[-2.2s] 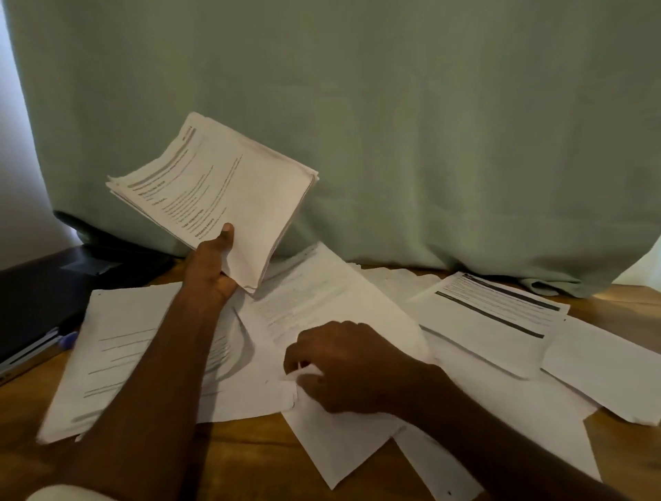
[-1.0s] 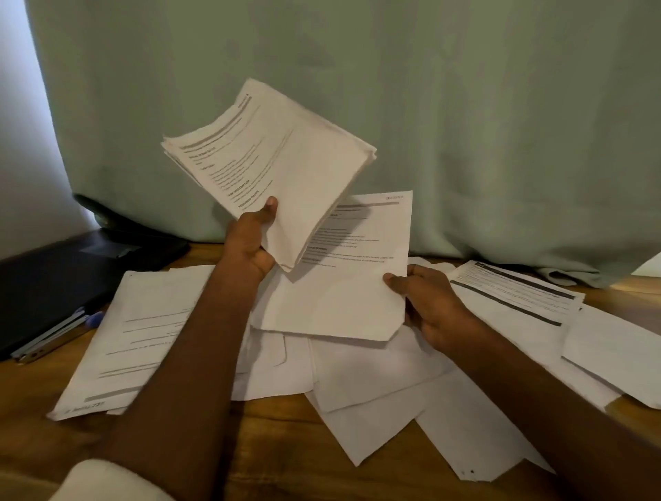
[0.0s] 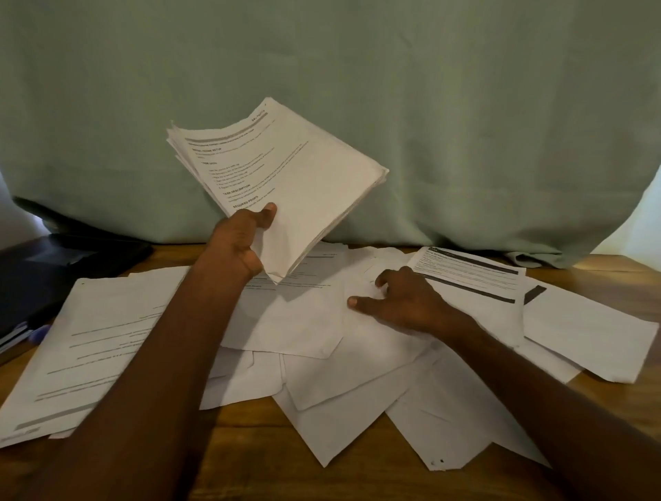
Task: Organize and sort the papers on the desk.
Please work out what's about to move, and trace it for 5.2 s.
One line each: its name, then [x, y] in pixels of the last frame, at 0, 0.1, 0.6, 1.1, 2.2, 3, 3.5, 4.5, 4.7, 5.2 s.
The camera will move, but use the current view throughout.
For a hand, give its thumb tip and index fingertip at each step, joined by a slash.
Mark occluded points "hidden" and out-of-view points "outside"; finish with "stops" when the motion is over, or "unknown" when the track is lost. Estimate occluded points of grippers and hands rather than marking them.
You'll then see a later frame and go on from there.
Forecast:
stack of printed papers: [275, 184] [300, 199] [258, 227] [232, 214] [238, 206] [261, 203] [255, 201] [234, 187] [230, 192] [212, 190]
white printed sheet: [351, 356] [351, 356] [363, 325] [347, 325] [372, 270] [441, 218] [491, 290] [508, 287] stops
printed sheet with ragged bottom edge: [336, 418] [336, 418] [336, 418] [336, 418] [336, 418] [336, 418] [336, 418] [372, 184] [361, 263] [333, 265]
left hand: [279, 211]/[276, 208] [300, 227]/[293, 220] [264, 250]/[255, 238] [241, 237]/[227, 232] [252, 238]/[240, 233] [265, 232]/[259, 218] [266, 234]/[264, 222] [250, 219]/[247, 205] [240, 223]/[233, 215] [222, 222]/[214, 217]
right hand: [348, 301]/[377, 285] [342, 309]/[376, 288] [386, 297]/[398, 297] [343, 295]/[382, 283] [326, 308]/[314, 280] [470, 194]/[481, 181] [520, 265]/[549, 245] [396, 230]/[392, 203] [335, 313]/[325, 285] [311, 322]/[304, 289]

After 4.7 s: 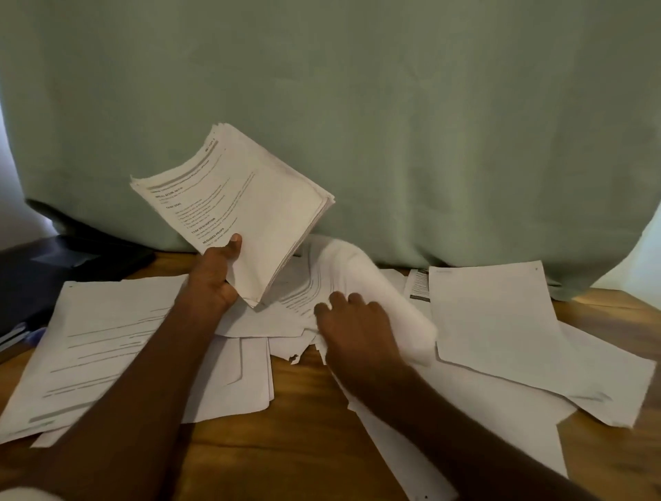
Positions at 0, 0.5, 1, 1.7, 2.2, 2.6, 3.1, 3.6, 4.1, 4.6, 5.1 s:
stack of printed papers: [236, 207] [218, 204] [218, 204] [259, 217] [221, 224] [221, 215] [243, 215] [261, 211] [260, 215] [267, 218] [259, 211]
printed sheet with ragged bottom edge: [356, 289] [329, 291] [352, 278] [468, 300] [457, 336] stops
printed sheet with section heading: hidden hidden hidden [319, 282] [319, 282] [319, 282] [323, 273] [425, 266] [386, 314] [374, 309] [414, 226]
left hand: [243, 238]/[236, 229] [225, 235]/[218, 230] [228, 237]/[219, 229] [262, 251]/[256, 237] [228, 255]/[215, 243] [232, 244]/[223, 236] [247, 244]/[240, 234] [260, 240]/[257, 232] [260, 243]/[258, 235] [265, 245]/[258, 235] [261, 240]/[258, 226]
right hand: [330, 335]/[321, 305] [305, 342]/[300, 308] [331, 304]/[328, 283] [511, 302]/[536, 286] [325, 300]/[324, 280] [329, 305]/[337, 309] [353, 278]/[350, 279] [511, 202]/[511, 204] [341, 332]/[354, 298] [362, 336]/[359, 314] [467, 188]/[461, 183]

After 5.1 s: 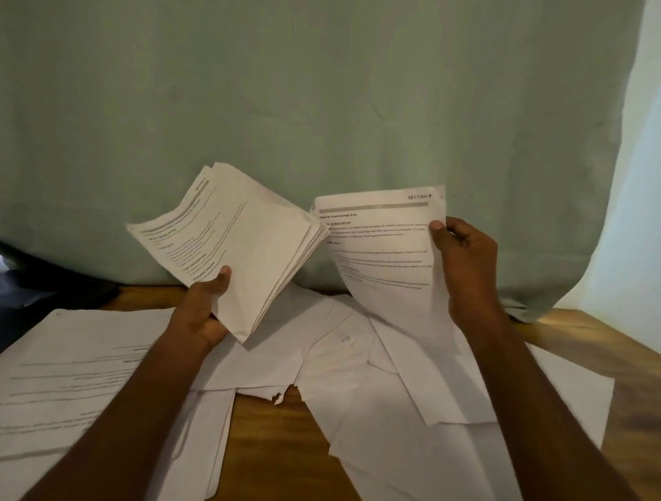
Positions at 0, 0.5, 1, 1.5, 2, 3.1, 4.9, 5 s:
stack of printed papers: [233, 243] [237, 241] [287, 245] [294, 252] [297, 253] [245, 242] [205, 277] [191, 268]
printed sheet with clipped corner: [258, 356] [258, 356] [258, 356] [258, 356] [258, 356] [258, 356] [318, 312] [310, 306]
printed sheet with ragged bottom edge: [444, 382] [444, 382] [444, 382] [444, 382] [444, 382] [441, 371] [378, 411] [378, 411]
printed sheet with section heading: [387, 258] [386, 265] [388, 242] [394, 217] [391, 216] [335, 270] hidden hidden
left hand: [234, 273]/[232, 258] [237, 270]/[238, 254] [273, 275]/[267, 251] [275, 279]/[264, 258] [276, 281]/[263, 260] [239, 277]/[235, 267] [199, 300]/[194, 290] [195, 287]/[194, 273]
right hand: [435, 221]/[429, 217] [431, 229]/[427, 225] [414, 234]/[397, 227] [380, 238]/[383, 254] [389, 234]/[398, 264] [473, 327]/[484, 311] [373, 317]/[373, 309] [373, 319]/[370, 312]

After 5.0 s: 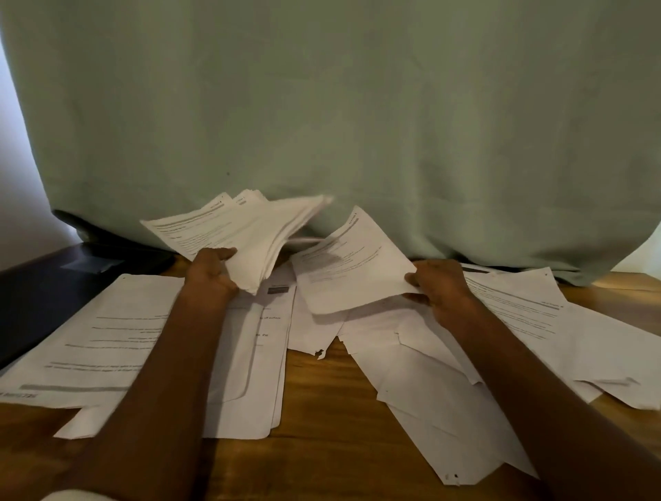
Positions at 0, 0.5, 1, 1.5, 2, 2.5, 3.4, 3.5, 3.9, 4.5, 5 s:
stack of printed papers: [238, 236] [238, 227] [249, 230] [256, 222] [257, 196] [250, 199] [235, 196] [235, 197] [240, 202] [253, 210] [273, 194]
printed sheet with clipped corner: [353, 265] [424, 261] [435, 328] stops
printed sheet with torn corner: [313, 331] [313, 331] [313, 331] [314, 313] [370, 203] [364, 242] [362, 241] [358, 244] [350, 296] [345, 322] [348, 339]
left hand: [243, 253]/[240, 240] [235, 247]/[235, 247] [241, 254]/[241, 248] [248, 247]/[246, 243] [253, 226]/[259, 220] [245, 233]/[248, 228] [236, 229]/[233, 225] [237, 230]/[235, 226] [242, 234]/[240, 227] [248, 239]/[246, 234] [264, 236]/[271, 220]
right hand: [413, 281]/[410, 275] [475, 278]/[491, 266] [291, 332]/[316, 296] [335, 304]/[334, 297] [420, 225]/[419, 224] [411, 256]/[405, 261] [414, 266]/[407, 265] [422, 253]/[409, 262] [421, 273]/[425, 272] [359, 301]/[380, 296] [361, 315]/[385, 291]

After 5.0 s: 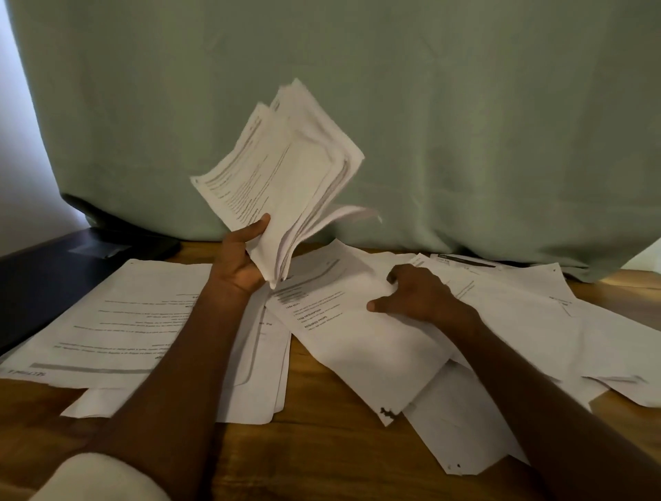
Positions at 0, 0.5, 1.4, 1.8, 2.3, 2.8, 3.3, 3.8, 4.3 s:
stack of printed papers: [281, 181] [303, 182] [356, 226] [363, 230] [303, 209] [329, 233] [330, 226] [325, 218] [340, 233]
printed sheet with clipped corner: [460, 284] [460, 284] [460, 284] [460, 284] [460, 284] [461, 303] [470, 260] [412, 295] [399, 342]
printed sheet with ragged bottom edge: [448, 341] [448, 341] [448, 341] [448, 341] [448, 341] [448, 341] [448, 341] [448, 341] [503, 330]
printed sheet with torn corner: [356, 325] [408, 246] [441, 198] hidden hidden hidden hidden hidden hidden
left hand: [270, 223]/[278, 207] [281, 229]/[285, 201] [330, 239]/[318, 201] [324, 218]/[321, 207] [293, 230]/[288, 223] [314, 244]/[307, 230] [314, 240]/[305, 220] [308, 229]/[298, 214] [323, 241]/[314, 223]
right hand: [366, 304]/[390, 282] [414, 253]/[409, 235] [400, 234]/[403, 217] [414, 221]/[414, 209] [496, 252]/[488, 245] [466, 294]/[490, 278] [500, 252]/[504, 251] [439, 271]/[445, 267] [502, 292]/[531, 293]

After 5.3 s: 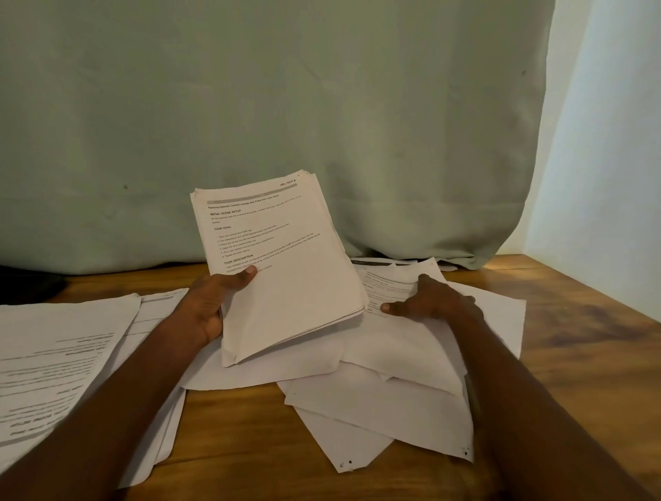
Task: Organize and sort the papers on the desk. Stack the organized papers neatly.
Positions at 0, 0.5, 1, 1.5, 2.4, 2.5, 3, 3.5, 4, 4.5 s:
stack of printed papers: [279, 263] [275, 255] [278, 242] [272, 233] [301, 268] [307, 275] [297, 210] [314, 276] [300, 281] [276, 293]
printed sheet with ragged bottom edge: [403, 325] [392, 295] [386, 261] [413, 200] [373, 246] [365, 239] hidden hidden hidden hidden
left hand: [257, 274]/[251, 254] [255, 269]/[250, 247] [255, 263]/[258, 236] [253, 260]/[255, 233] [269, 272]/[266, 240] [274, 274]/[271, 242] [250, 231]/[244, 209] [186, 451]/[188, 433] [127, 478]/[132, 457] [107, 424]/[119, 331]
right hand: [380, 308]/[415, 285] [399, 257]/[428, 230] [405, 219]/[410, 204] [455, 195]/[459, 174] [383, 215]/[373, 205] [377, 209]/[361, 209] [328, 244]/[337, 215] [354, 328]/[381, 306] [341, 337]/[369, 305] [334, 347]/[349, 306]

